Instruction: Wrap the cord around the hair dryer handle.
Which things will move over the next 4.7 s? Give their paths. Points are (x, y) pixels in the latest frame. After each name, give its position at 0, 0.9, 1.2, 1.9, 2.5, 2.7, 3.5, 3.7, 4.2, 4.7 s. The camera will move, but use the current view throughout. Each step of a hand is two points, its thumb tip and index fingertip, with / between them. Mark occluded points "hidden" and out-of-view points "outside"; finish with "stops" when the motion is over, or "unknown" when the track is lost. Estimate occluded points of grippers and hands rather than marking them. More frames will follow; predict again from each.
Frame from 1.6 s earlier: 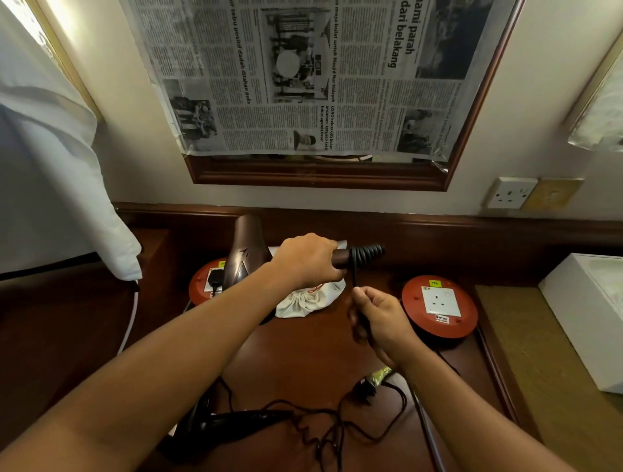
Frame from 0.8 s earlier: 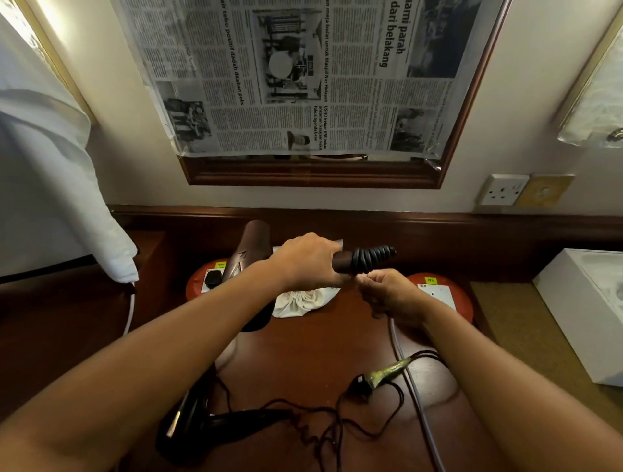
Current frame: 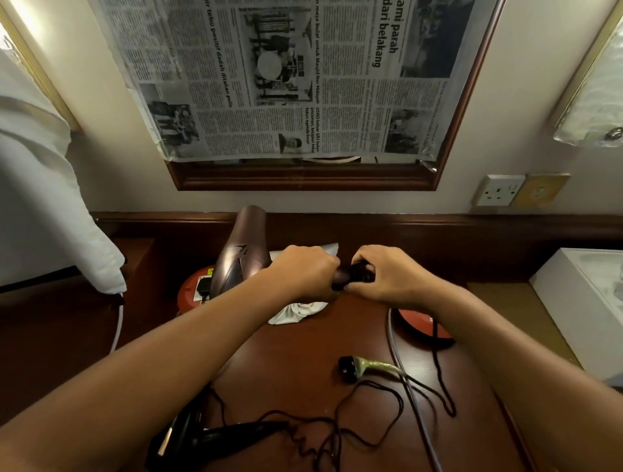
bronze hair dryer with cord: (245, 261) (287, 275) (278, 284) (238, 285) (241, 280) (246, 272) (241, 271) (235, 271) (234, 278) (243, 280)
left hand: (337, 284)/(328, 272) (277, 258)/(263, 244) (281, 272)/(256, 249) (241, 281)/(211, 257) (238, 273)/(212, 255) (240, 264)/(216, 250) (232, 257)/(217, 245) (226, 257)/(213, 244) (227, 263)/(227, 250) (242, 269)/(228, 242)
right hand: (346, 287)/(354, 273) (369, 300)/(376, 275) (365, 304)/(370, 278) (334, 291)/(325, 284) (325, 297)/(312, 308) (326, 297)/(311, 301) (315, 279)/(317, 304) (316, 282)/(330, 301) (355, 281)/(349, 288) (332, 266)/(332, 269)

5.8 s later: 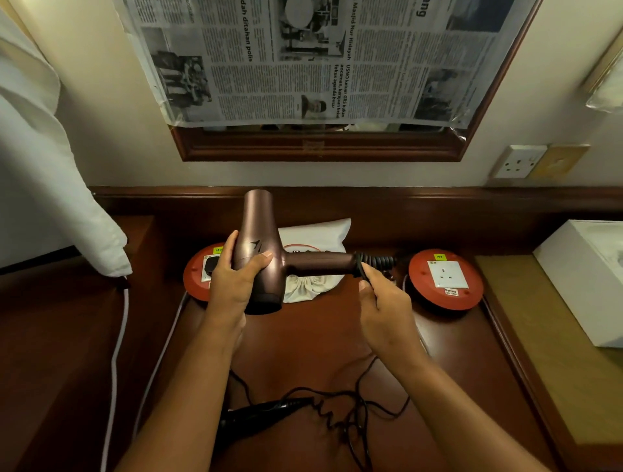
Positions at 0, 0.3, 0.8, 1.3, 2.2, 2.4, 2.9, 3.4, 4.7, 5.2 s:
bronze hair dryer with cord: (271, 261) (272, 257) (274, 259) (273, 261) (264, 259) (267, 262) (271, 258) (273, 251) (267, 245) (264, 245)
left hand: (269, 254)/(236, 229) (271, 250)/(238, 227) (270, 248)/(241, 230) (268, 250)/(244, 231) (257, 247)/(243, 221) (264, 251)/(244, 223) (272, 245)/(241, 219) (271, 240)/(239, 216) (261, 230)/(239, 218) (258, 229)/(248, 214)
right hand: (364, 280)/(360, 259) (356, 281)/(354, 304) (357, 289)/(351, 314) (354, 282)/(342, 296) (364, 245)/(380, 251) (364, 242)/(367, 241) (368, 241)/(365, 243) (367, 256)/(362, 254) (349, 264)/(334, 261) (373, 266)/(371, 263)

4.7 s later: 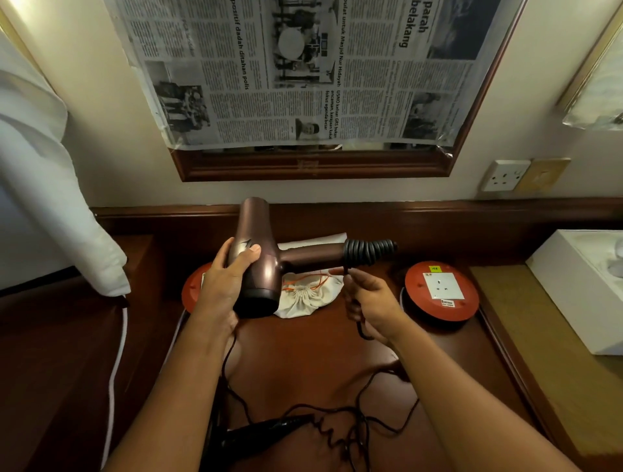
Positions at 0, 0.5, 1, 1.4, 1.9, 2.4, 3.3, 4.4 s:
left hand: (259, 247)/(237, 236) (255, 246)/(246, 231) (260, 247)/(246, 224) (268, 245)/(248, 218) (267, 245)/(236, 221) (266, 245)/(229, 226) (260, 245)/(234, 234) (269, 245)/(256, 233)
right hand: (344, 278)/(330, 275) (368, 279)/(366, 276) (356, 252)/(363, 257) (362, 250)/(358, 251) (358, 266)/(354, 274) (354, 276)/(348, 269) (347, 282)/(344, 304) (370, 275)/(378, 287)

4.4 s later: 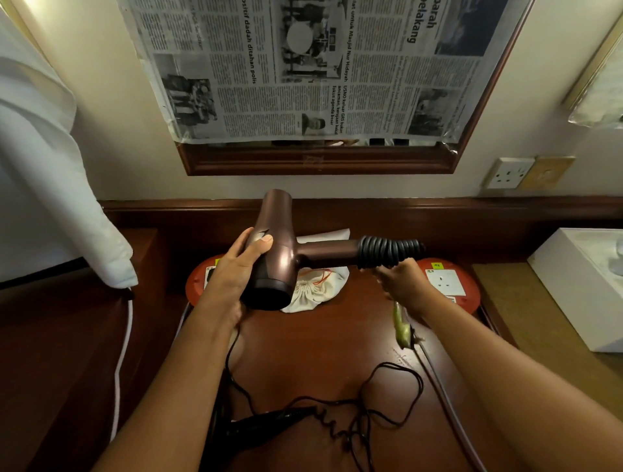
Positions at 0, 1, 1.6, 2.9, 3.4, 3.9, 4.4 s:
bronze hair dryer with cord: (279, 255) (292, 264) (289, 258) (287, 265) (295, 270) (303, 286) (321, 319)
left hand: (276, 239)/(263, 226) (295, 256)/(273, 224) (296, 254)/(260, 224) (282, 250)/(274, 237) (291, 264)/(284, 237) (304, 289)/(292, 256) (325, 323)/(305, 290)
right hand: (375, 269)/(382, 281) (377, 252)/(385, 253) (372, 267)/(372, 271) (363, 295)/(357, 289) (384, 303)/(371, 304) (362, 289)/(354, 301) (355, 343)/(359, 332)

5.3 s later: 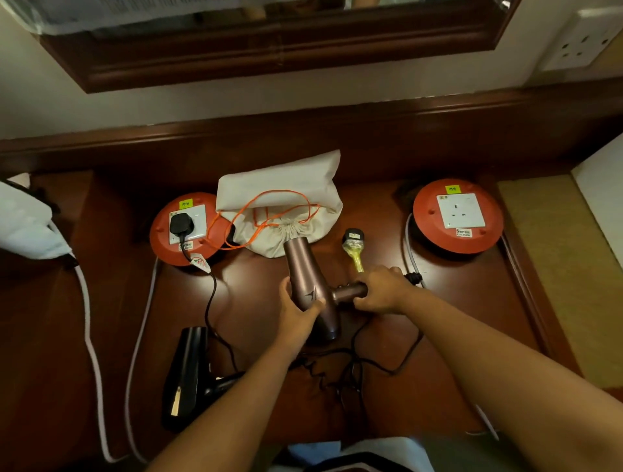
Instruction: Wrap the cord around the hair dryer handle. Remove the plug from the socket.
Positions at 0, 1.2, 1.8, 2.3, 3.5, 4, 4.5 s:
bronze hair dryer with cord: (314, 290) (309, 306) (315, 347) (287, 348) (158, 230) stops
left hand: (322, 299)/(292, 276) (311, 304)/(295, 281) (302, 336)/(286, 308) (235, 337)/(221, 311) (184, 230)/(175, 211) (179, 230)/(180, 217) (182, 233)/(176, 214)
right hand: (353, 301)/(359, 292) (350, 310)/(361, 279) (353, 342)/(359, 309) (279, 341)/(289, 298) (196, 236)/(198, 217) (193, 234)/(197, 215) (193, 230)/(198, 214)

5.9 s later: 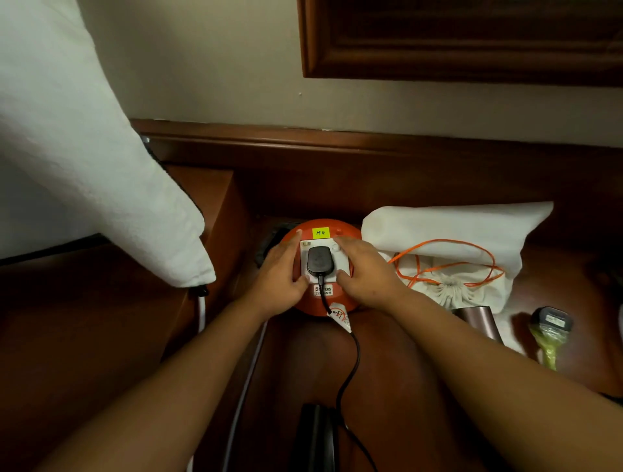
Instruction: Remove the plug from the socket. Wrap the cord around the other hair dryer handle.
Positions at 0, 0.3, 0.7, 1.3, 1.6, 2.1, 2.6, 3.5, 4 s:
black hair dryer: (317, 446) (317, 446) (317, 446) (317, 446) (317, 446) (317, 446) (317, 446) (319, 453) (294, 466)
black plug with tagged cord: (320, 260) (319, 261) (319, 261) (319, 260) (319, 260) (319, 260) (330, 258) (440, 377) (456, 376)
left hand: (310, 274)/(297, 227) (315, 284)/(303, 235) (316, 286)/(303, 237) (314, 287)/(303, 238) (314, 287)/(303, 239) (314, 287)/(303, 239) (311, 285)/(302, 242) (350, 468)/(296, 414) outside/(287, 444)
right hand: (337, 271)/(336, 234) (328, 278)/(316, 236) (326, 276)/(314, 242) (324, 275)/(313, 242) (324, 275)/(312, 240) (325, 273)/(312, 239) (334, 272)/(330, 235) (420, 366)/(445, 362) (418, 436)/(422, 402)

